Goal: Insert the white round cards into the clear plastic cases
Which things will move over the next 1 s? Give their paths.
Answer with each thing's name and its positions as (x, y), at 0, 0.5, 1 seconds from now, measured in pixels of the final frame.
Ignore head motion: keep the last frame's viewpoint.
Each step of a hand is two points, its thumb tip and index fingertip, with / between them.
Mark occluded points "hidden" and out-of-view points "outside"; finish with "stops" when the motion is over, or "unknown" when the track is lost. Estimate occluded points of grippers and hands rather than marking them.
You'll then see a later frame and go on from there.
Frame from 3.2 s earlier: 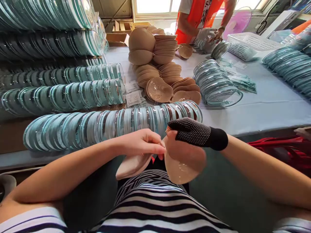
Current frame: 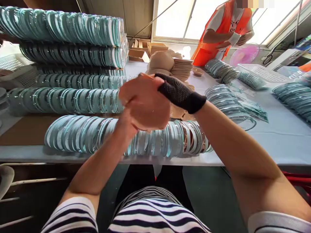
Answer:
pair of beige silicone bra cups: (146, 104) (100, 113) (114, 113)
left hand: (137, 99)/(146, 95) (78, 106)/(96, 100) (98, 107)/(117, 101)

